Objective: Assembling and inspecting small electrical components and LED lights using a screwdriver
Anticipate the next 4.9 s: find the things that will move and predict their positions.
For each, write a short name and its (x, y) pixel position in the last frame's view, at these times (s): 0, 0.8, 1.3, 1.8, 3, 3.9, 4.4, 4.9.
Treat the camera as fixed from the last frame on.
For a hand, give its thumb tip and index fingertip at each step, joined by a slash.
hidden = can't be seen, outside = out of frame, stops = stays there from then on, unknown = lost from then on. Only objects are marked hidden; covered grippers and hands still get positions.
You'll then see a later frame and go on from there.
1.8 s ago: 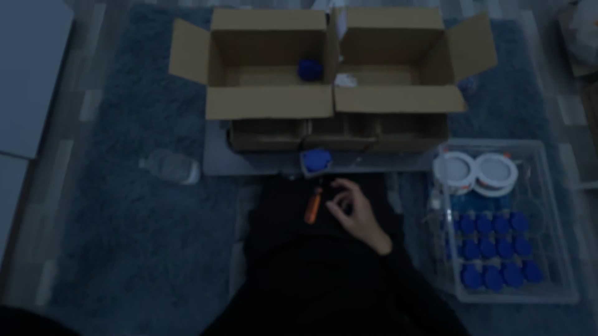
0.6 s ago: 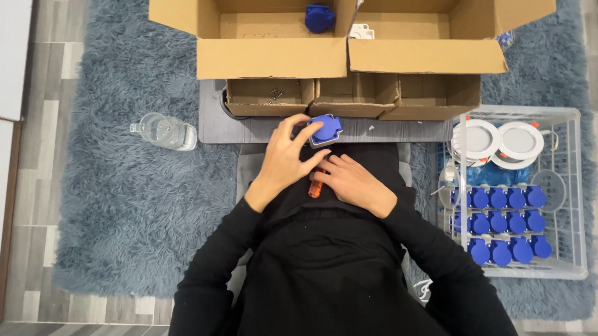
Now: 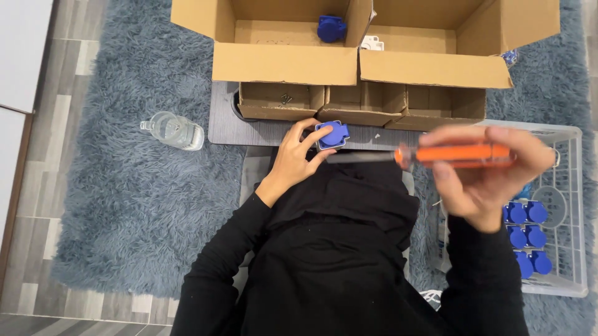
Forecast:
orange-handled screwdriver: (430, 155) (347, 100) (411, 112) (417, 123) (390, 80) (360, 89) stops
small metal screw: hidden hidden (303, 119) (304, 129) (343, 127) hidden hidden hidden
left hand: (332, 151)/(329, 127) (332, 149)/(312, 129) (305, 127)/(305, 106) (297, 136)/(299, 126) (337, 154)/(327, 128) stops
right hand: (427, 155)/(479, 135) (346, 104)/(359, 85) (436, 113)/(479, 91) (444, 125)/(489, 103) (387, 79)/(415, 20) (356, 90)/(346, 35) (333, 84)/(341, 35) (344, 89)/(338, 40)

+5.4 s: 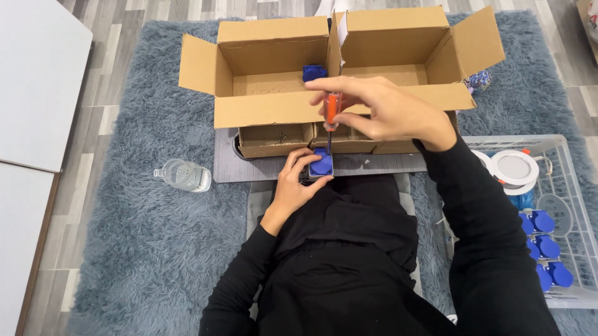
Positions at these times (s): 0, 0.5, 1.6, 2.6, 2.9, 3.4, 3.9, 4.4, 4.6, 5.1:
orange-handled screwdriver: (331, 119) (333, 115) (336, 115) (337, 126) (338, 118) (361, 105) (328, 114) (322, 124) (320, 123) (316, 126)
right hand: (337, 114)/(306, 84) (333, 121)/(309, 77) (316, 119)/(310, 82) (345, 125)/(309, 91) (328, 121)/(322, 83) (358, 96)/(378, 58) (324, 112)/(332, 88) (318, 119)/(324, 98) (316, 121)/(324, 101) (315, 123)/(324, 108)

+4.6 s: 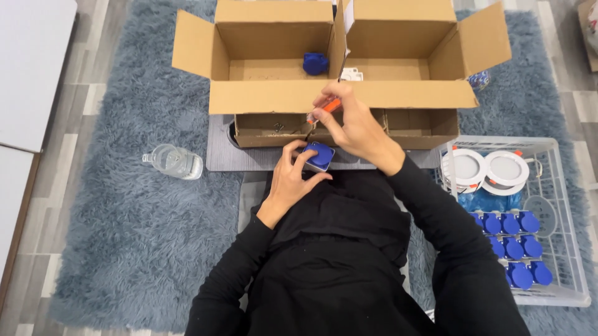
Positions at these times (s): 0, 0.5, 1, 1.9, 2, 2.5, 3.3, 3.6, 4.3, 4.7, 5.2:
orange-handled screwdriver: (320, 114) (315, 117) (347, 102) (381, 101) (383, 105) (393, 112) (383, 106) (368, 102) (351, 108) stops
small metal screw: hidden hidden (275, 124) (289, 120) (287, 124) (298, 134) (335, 150) (331, 145) hidden hidden hidden
left hand: (331, 175)/(315, 151) (328, 172)/(320, 157) (285, 127)/(279, 116) (284, 122)/(287, 121) (284, 124)/(287, 123) (286, 135)/(295, 135) (326, 176)/(323, 148) (327, 171)/(321, 143) (330, 171)/(323, 149) stops
right hand: (315, 111)/(325, 91) (314, 113)/(325, 98) (364, 91)/(383, 75) (414, 87)/(437, 74) (415, 90)/(440, 76) (417, 108)/(452, 84) (383, 104)/(409, 58) (368, 98)/(386, 54) (336, 104)/(350, 57) (355, 109)/(334, 71) (328, 106)/(330, 70)

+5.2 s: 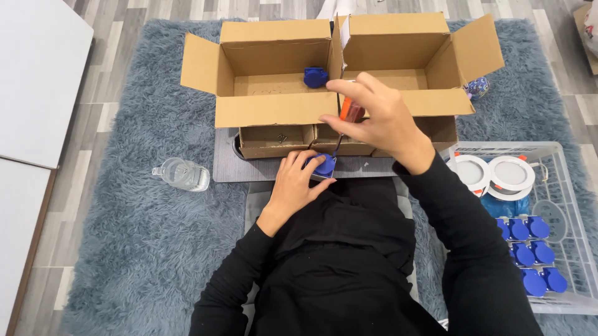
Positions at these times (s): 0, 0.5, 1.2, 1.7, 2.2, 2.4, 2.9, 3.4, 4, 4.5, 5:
orange-handled screwdriver: (347, 118) (343, 121) (343, 124) (343, 130) (342, 125) (342, 129) (343, 125) (348, 123) (348, 126) (349, 132) (356, 102)
left hand: (333, 179)/(325, 159) (332, 179)/(324, 159) (331, 178)/(322, 156) (332, 179)/(324, 159) (332, 179)/(324, 159) (332, 179)/(323, 160) (332, 180)/(324, 160) (332, 179)/(324, 159) (332, 179)/(323, 160) (332, 180)/(324, 160) (326, 172)/(316, 150)
right hand: (326, 117)/(326, 83) (337, 128)/(326, 93) (339, 130)/(324, 91) (346, 127)/(321, 98) (322, 123)/(320, 85) (348, 124)/(320, 91) (327, 122)/(322, 88) (330, 115)/(329, 89) (336, 127)/(333, 95) (352, 133)/(335, 99) (356, 91)/(376, 56)

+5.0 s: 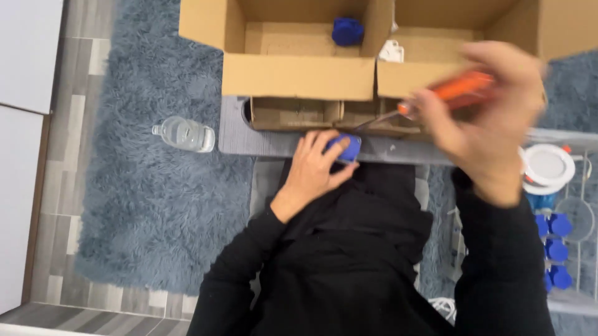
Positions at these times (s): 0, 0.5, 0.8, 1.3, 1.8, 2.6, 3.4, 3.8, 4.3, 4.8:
orange-handled screwdriver: (422, 104) (375, 105) (365, 107) (389, 113) (452, 174) (454, 212) (458, 230) (465, 231) (453, 221) (421, 239)
blue-capped electrical socket: (345, 148) (348, 159) (346, 166) (347, 158) (355, 182) stops
small metal screw: hidden hidden hidden (301, 99) (356, 158) (349, 196) (350, 223) (367, 242) (380, 239) hidden
left hand: (354, 165)/(348, 139) (353, 156)/(348, 134) (350, 160)/(345, 139) (360, 167)/(355, 148) (351, 170)/(340, 155) (338, 188)/(345, 186) (345, 210)/(346, 210) (361, 235)/(360, 214) (368, 209)/(370, 194) (370, 207)/(366, 193)
right hand: (422, 87)/(473, 49) (373, 120)/(395, 101) (366, 120)/(391, 104) (397, 119)/(429, 109) (474, 173)/(511, 172) (489, 215)/(522, 212) (481, 233)/(525, 220) (483, 225)/(544, 207) (458, 211)/(503, 187) (423, 235)/(435, 208)

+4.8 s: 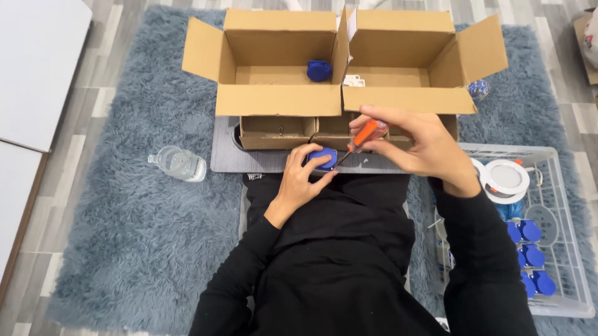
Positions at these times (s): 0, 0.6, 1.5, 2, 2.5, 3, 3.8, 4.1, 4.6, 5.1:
orange-handled screwdriver: (358, 143) (360, 147) (357, 139) (354, 144) (352, 141) (351, 141) (351, 144) (349, 146) (360, 140) (315, 126)
right hand: (362, 145)/(358, 107) (369, 146)/(350, 113) (347, 144)/(345, 108) (359, 145)/(343, 111) (354, 144)/(335, 110) (334, 138)/(336, 113) (336, 138)/(338, 114) (350, 151)/(336, 125) (349, 135)/(369, 98) (323, 125)/(333, 104)

